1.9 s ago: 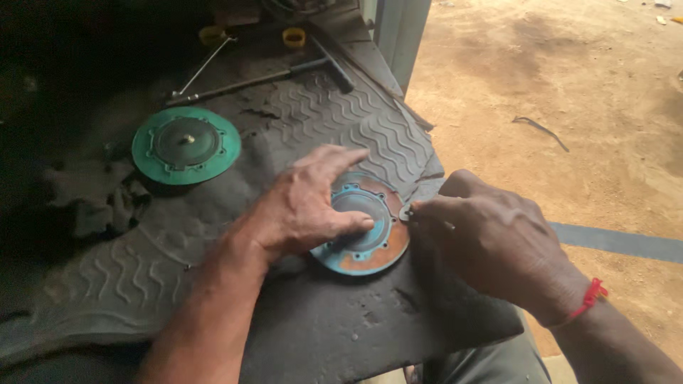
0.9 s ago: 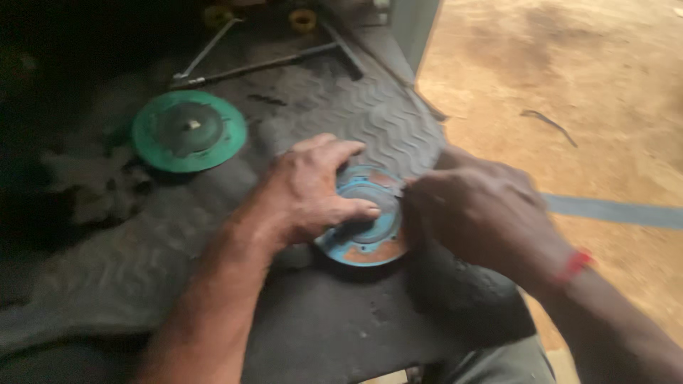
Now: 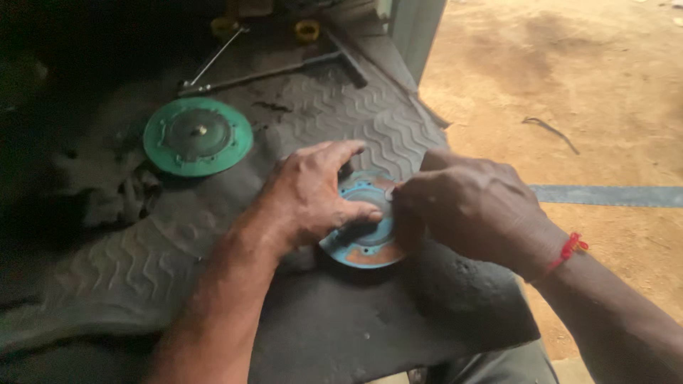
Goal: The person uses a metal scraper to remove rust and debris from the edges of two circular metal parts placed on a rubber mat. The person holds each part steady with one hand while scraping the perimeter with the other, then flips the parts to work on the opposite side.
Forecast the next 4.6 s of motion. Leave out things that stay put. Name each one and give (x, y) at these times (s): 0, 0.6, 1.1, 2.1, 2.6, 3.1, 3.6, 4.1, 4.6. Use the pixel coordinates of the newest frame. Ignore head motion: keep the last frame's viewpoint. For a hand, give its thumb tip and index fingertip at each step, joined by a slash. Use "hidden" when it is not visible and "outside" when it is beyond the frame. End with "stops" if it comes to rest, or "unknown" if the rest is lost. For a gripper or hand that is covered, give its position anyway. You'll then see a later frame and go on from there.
rusty blue metal disc: (365, 219) (366, 216) (366, 214) (370, 214) (371, 215) (370, 216) (371, 215) (373, 208) (370, 202)
hacksaw blade scraper: (560, 194) (548, 179) (558, 216) (576, 244) (569, 249) (568, 227) (556, 209) (549, 189) (543, 171)
left hand: (373, 214)/(358, 137) (373, 215)/(361, 148) (377, 216)/(360, 156) (380, 216)/(362, 158) (379, 215)/(365, 161) (380, 215)/(365, 160) (379, 214)/(364, 157) (382, 213)/(366, 155) (375, 200)/(364, 148)
right hand: (403, 201)/(390, 194) (388, 204)/(387, 197) (414, 207)/(403, 194) (429, 201)/(433, 200) (407, 200)/(418, 195) (400, 208)/(416, 197) (400, 194)/(407, 186) (467, 186)/(457, 184) (413, 173)/(402, 160)

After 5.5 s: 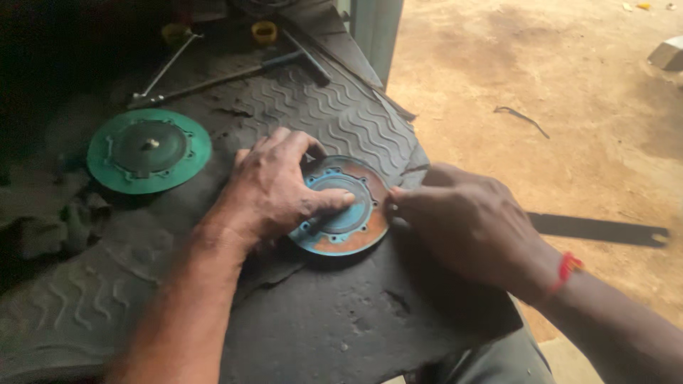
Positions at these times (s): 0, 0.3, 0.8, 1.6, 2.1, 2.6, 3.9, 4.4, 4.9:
hacksaw blade scraper: (555, 225) (543, 210) (556, 244) (538, 218) (544, 231) (519, 206) (533, 183) (552, 199) (577, 227)
left hand: (348, 203)/(315, 149) (346, 196)/(309, 145) (340, 215)/(310, 132) (341, 234)/(314, 143) (343, 236)/(315, 143) (347, 235)/(316, 141) (342, 235)/(318, 138) (338, 234)/(316, 132) (303, 183)/(305, 153)
right hand: (398, 197)/(385, 196) (394, 196)/(379, 194) (419, 219)/(398, 195) (386, 214)/(368, 203) (384, 222)/(368, 207) (375, 210)/(366, 209) (381, 197)/(358, 204) (396, 209)/(374, 212) (423, 222)/(392, 204)

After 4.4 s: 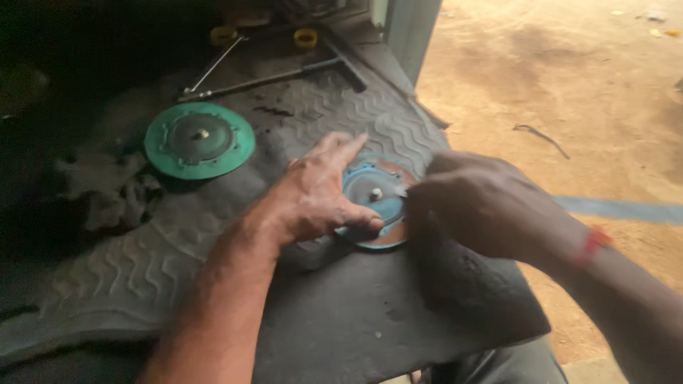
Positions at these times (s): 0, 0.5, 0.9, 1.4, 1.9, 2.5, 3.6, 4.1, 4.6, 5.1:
hacksaw blade scraper: (582, 206) (606, 233) (565, 208) (564, 186) (564, 194) (543, 176) (583, 218) (546, 174) (556, 167) (552, 171)
left hand: (373, 229)/(355, 134) (341, 181)/(343, 153) (348, 177)/(352, 154) (352, 178)/(355, 154) (354, 180)/(355, 156) (357, 178)/(360, 157) (371, 246)/(365, 141) (376, 249)/(369, 141) (374, 246)/(366, 141) (371, 250)/(363, 141)
right hand: (427, 209)/(406, 211) (454, 223)/(425, 204) (423, 204)/(408, 205) (416, 186)/(399, 201) (409, 200)/(383, 203) (397, 204)/(385, 204) (441, 208)/(415, 210) (411, 192)/(389, 197) stops

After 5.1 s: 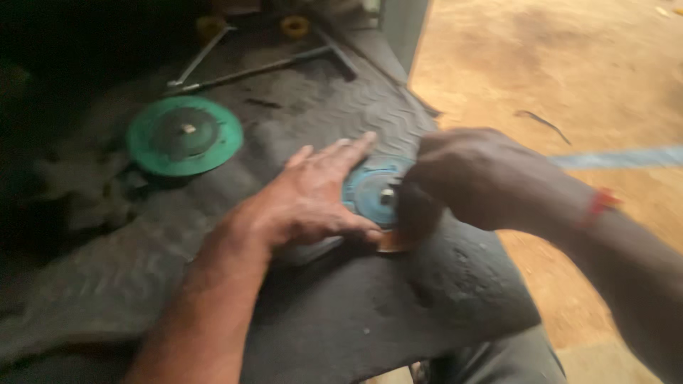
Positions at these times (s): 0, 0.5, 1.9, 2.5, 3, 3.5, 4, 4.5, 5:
rusty blue metal disc: (384, 202) (396, 205) (392, 201) (394, 205) (395, 189) (387, 188) (382, 191) (377, 192) (384, 188)
hacksaw blade scraper: (574, 162) (646, 215) (605, 177) (614, 203) (657, 239) (621, 207) (583, 164) (570, 162) (570, 180)
left hand: (376, 245)/(368, 129) (377, 242)/(373, 133) (379, 245)/(381, 154) (370, 242)/(349, 153) (360, 238)/(348, 142) (383, 233)/(352, 144) (382, 234)/(354, 142) stops
right hand: (423, 184)/(398, 188) (475, 214)/(454, 215) (436, 187)/(425, 195) (451, 199)/(437, 199) (469, 223)/(453, 223) (454, 186)/(436, 190) (423, 175)/(409, 184) (409, 178)/(394, 181) (413, 181)/(406, 181)

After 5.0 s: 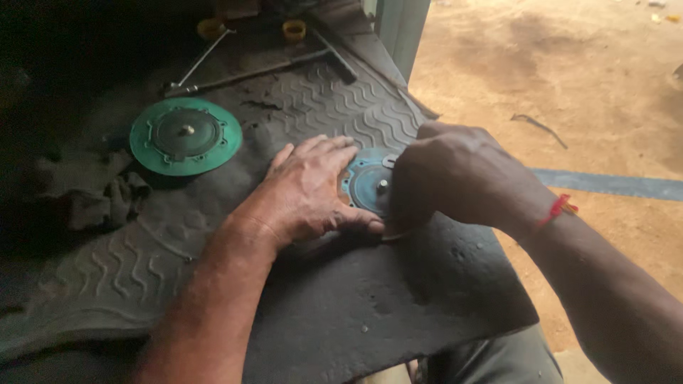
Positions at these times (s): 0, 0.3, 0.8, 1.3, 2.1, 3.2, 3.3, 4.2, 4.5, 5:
hacksaw blade scraper: (560, 180) (539, 186) (527, 191) (530, 194) (524, 194) (523, 197) (524, 196) (522, 191) (513, 180) (515, 183)
left hand: (374, 237)/(349, 142) (373, 236)/(350, 142) (407, 224)/(360, 157) (389, 192)/(370, 174) (377, 181)/(367, 173) (378, 179)/(365, 174) (376, 178)/(362, 175) (375, 162)/(357, 134) (367, 151)/(362, 146) (354, 134)/(343, 141)
right hand: (407, 184)/(401, 183) (393, 188)/(390, 178) (386, 185)/(385, 175) (387, 172)/(387, 171) (391, 165)/(388, 160) (390, 165)/(384, 158) (394, 167)/(383, 154) (385, 159)/(381, 146) (375, 167)/(368, 154) (377, 167)/(375, 157)

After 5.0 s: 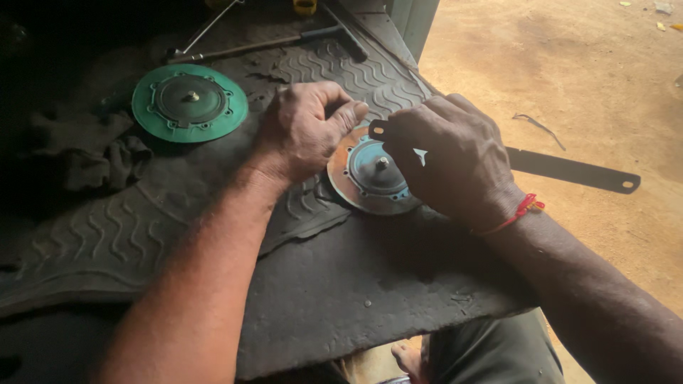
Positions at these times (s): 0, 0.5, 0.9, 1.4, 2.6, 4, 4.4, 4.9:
hacksaw blade scraper: (530, 163) (529, 162) (531, 169) (536, 191) (530, 156) (523, 135) (529, 141) (523, 141)
left hand: (367, 109)/(354, 117) (373, 124)/(368, 126) (365, 104)/(354, 105) (381, 128)/(373, 121) (393, 142)/(377, 111) (361, 99)/(341, 118) (358, 97)/(343, 90) (377, 136)/(372, 107)
right hand: (389, 143)/(389, 132) (385, 149)/(384, 134) (388, 142)/(390, 127) (388, 154)/(389, 129) (393, 143)/(396, 116) (400, 134)/(406, 104) (399, 136)/(401, 107) (399, 136)/(400, 112)

